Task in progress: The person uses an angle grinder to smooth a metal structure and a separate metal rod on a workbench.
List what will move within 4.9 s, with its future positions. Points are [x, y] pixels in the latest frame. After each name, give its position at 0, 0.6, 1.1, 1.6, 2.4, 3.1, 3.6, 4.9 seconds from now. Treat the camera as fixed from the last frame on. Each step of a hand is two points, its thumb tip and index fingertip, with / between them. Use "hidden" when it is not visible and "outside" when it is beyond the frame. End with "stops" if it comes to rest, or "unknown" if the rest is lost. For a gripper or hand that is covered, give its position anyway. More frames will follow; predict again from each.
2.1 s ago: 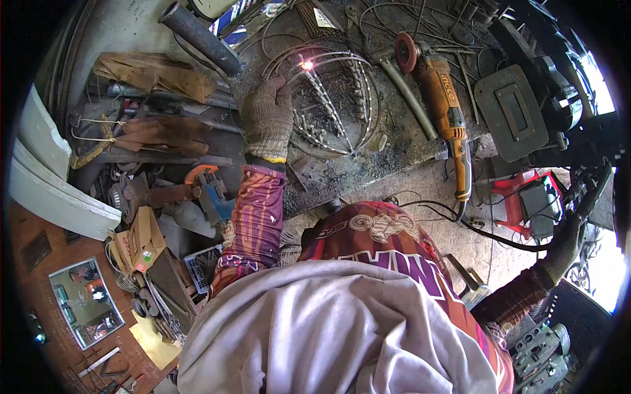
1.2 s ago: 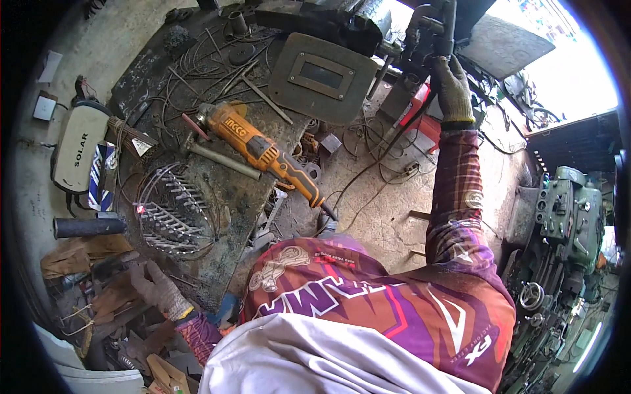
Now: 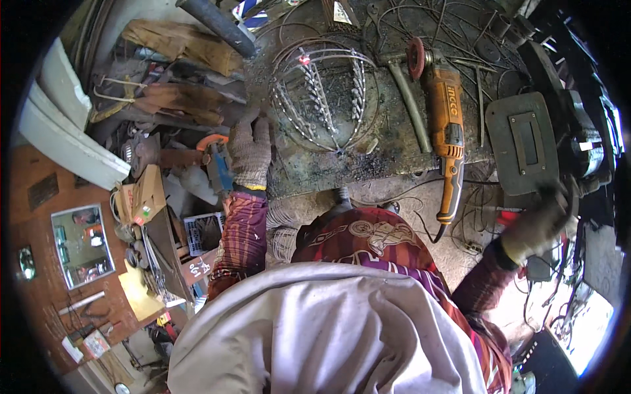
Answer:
left hand: [262, 121]/[255, 112] [277, 104]/[274, 96] [279, 103]/[276, 99] [278, 101]/[274, 96] [276, 102]/[273, 98] [272, 110]/[268, 104] [278, 103]/[275, 97] [278, 102]/[274, 101]
right hand: [554, 197]/[561, 185] [384, 75]/[388, 64] [383, 69]/[390, 65] [385, 67]/[393, 65] [387, 70]/[393, 64] [407, 130]/[416, 116] [385, 153]/[393, 136] [385, 101]/[392, 81]

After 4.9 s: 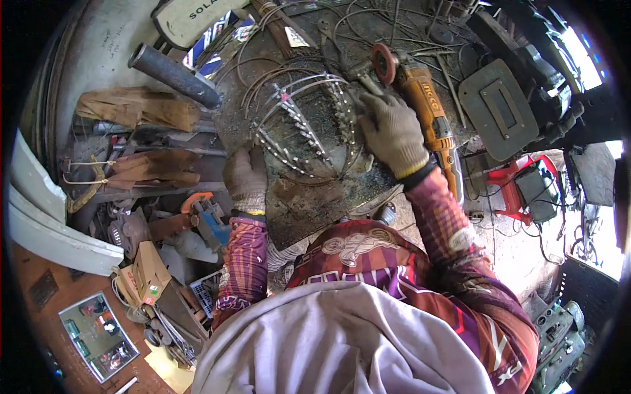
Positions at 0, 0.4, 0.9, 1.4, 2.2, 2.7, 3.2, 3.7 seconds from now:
orange angle grinder: [431, 115] [427, 113] [434, 111] [436, 116] [421, 107] [420, 104] [424, 102] [428, 99]
red flap disc with green center: [384, 64] [378, 64] [396, 48] [396, 48] [377, 47] [378, 47] [384, 45] [390, 40]
left hand: [256, 148]/[251, 148] [253, 146]/[247, 142] [250, 148]/[242, 145] [243, 148]/[235, 143] [248, 149]/[237, 147] [251, 145]/[243, 144] [258, 142]/[251, 141] [245, 143]/[238, 136]
right hand: [364, 116]/[364, 95] [429, 170]/[456, 131] [448, 175]/[459, 143] [456, 182]/[448, 159] [452, 168]/[450, 158] [446, 166]/[448, 158] [447, 164]/[451, 158] [450, 164]/[453, 162]

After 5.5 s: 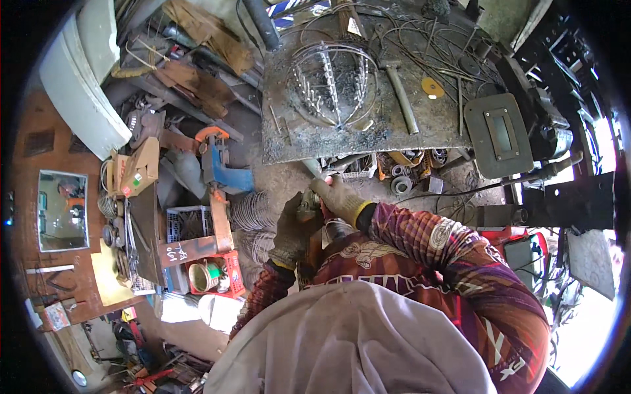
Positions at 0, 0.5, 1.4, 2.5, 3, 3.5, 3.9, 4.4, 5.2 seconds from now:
orange angle grinder: [312, 241] [309, 240] [298, 251] [297, 239] [296, 228] [310, 210] hidden hidden hidden
red flap disc with green center: [327, 185] [321, 184] [295, 205] [297, 195] [321, 197] [378, 160] [472, 68] [462, 66] [471, 69]
left hand: [321, 220]/[307, 195] [316, 216]/[305, 199] [311, 217]/[313, 198] [297, 207]/[308, 194] [307, 198]/[319, 192] [334, 184]/[345, 181] unknown
right hand: [311, 185]/[320, 191] [310, 185]/[314, 185] [306, 207]/[303, 174] [304, 205]/[310, 193] [362, 181]/[356, 182] [385, 164]/[384, 163] [469, 68]/[466, 79] [469, 74]/[466, 71] [423, 91]/[422, 81]

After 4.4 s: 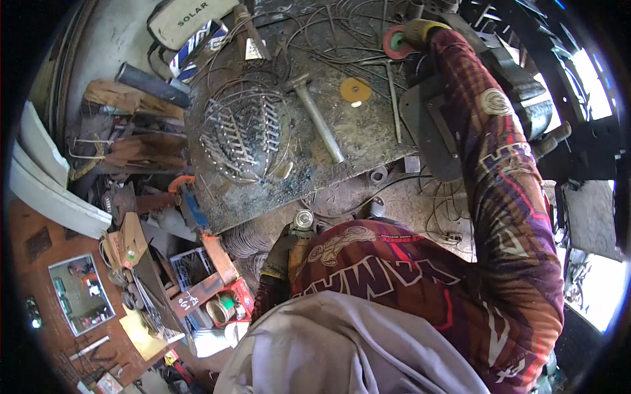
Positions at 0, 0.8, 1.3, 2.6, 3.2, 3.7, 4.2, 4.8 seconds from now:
orange angle grinder: hidden hidden hidden [298, 293] [352, 304] [364, 296] [360, 288] [379, 301]
yellow cutting disc: [355, 91] [348, 91] [352, 96] [332, 279] [398, 305] [413, 327] hidden hidden
right hand: [412, 46]/[408, 44] [355, 92]/[352, 78] [361, 100]/[358, 80] [342, 276]/[347, 275] [424, 327]/[430, 318] [414, 329]/[417, 322] [416, 329]/[419, 322] [420, 329]/[423, 323]

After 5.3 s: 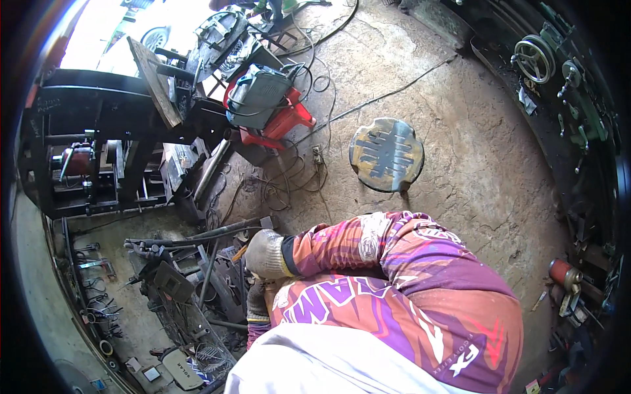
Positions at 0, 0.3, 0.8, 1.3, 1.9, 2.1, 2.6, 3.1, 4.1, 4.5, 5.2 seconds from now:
orange angle grinder: [271, 294] [272, 294] [283, 306] [288, 331] [289, 353] [289, 355] [283, 357] [286, 353] [291, 351] [296, 343] [276, 355]
yellow cutting disc: hidden hidden hidden [259, 298] [258, 327] [259, 330] [256, 336] [255, 339] [259, 332] [259, 324] [250, 335]
small metal lock nut: hidden hidden hidden [257, 300] [258, 325] [260, 329] [256, 335] [255, 338] [259, 330] hidden hidden
left hand: [256, 283]/[264, 270] [256, 279]/[264, 266] [263, 292]/[270, 277] [264, 316]/[264, 290] [265, 344]/[261, 321] [267, 347]/[263, 325] [258, 349]/[258, 328] [263, 345]/[261, 325] [266, 340]/[263, 326] [275, 332]/[269, 323] [260, 344]/[251, 340]
right hand: [265, 271]/[264, 268] [263, 271]/[261, 267] [264, 285]/[263, 277] [263, 297]/[252, 291] [252, 321]/[248, 315] [256, 329]/[258, 323] [246, 338]/[236, 335] [249, 343]/[246, 339] [259, 345]/[246, 325] [256, 342]/[258, 321] [253, 347]/[249, 323]

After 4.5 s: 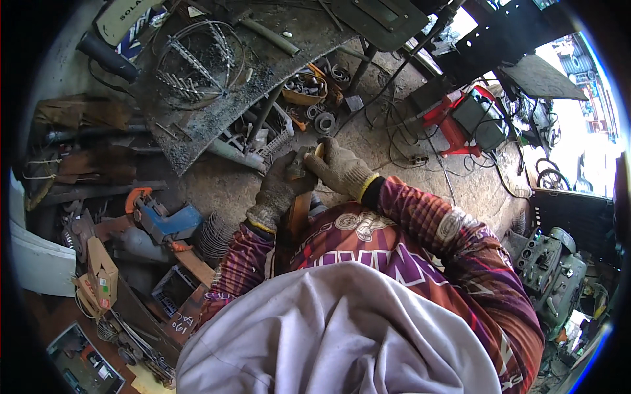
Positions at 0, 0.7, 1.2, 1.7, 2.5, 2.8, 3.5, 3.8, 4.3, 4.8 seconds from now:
orange angle grinder: [296, 212] [289, 201] [270, 49] [304, 25] [312, 29] [309, 29] [307, 33] [309, 29] [313, 29] [317, 21]
yellow cutting disc: [318, 152] [309, 145] outside outside outside outside [271, 1] outside outside outside
metal-handled hammer: [268, 34] [268, 34] [268, 34] [268, 34] [249, 27] [246, 12] outside outside outside outside
left hand: [311, 179]/[303, 156] [303, 169]/[290, 144] outside [316, 17]/[297, 18] [273, 42]/[248, 33] [256, 11]/[245, 14] [234, 1]/outside [220, 1]/outside outside [162, 28]/[159, 27]
right hand: [304, 161]/[324, 149] [294, 157]/[320, 134] [284, 122]/[284, 93] [348, 62]/[347, 50] [342, 60]/[348, 48] [338, 60]/[345, 42] [340, 64]/[342, 43] [342, 59]/[347, 42] [350, 59]/[357, 49] [350, 34]/[360, 25]

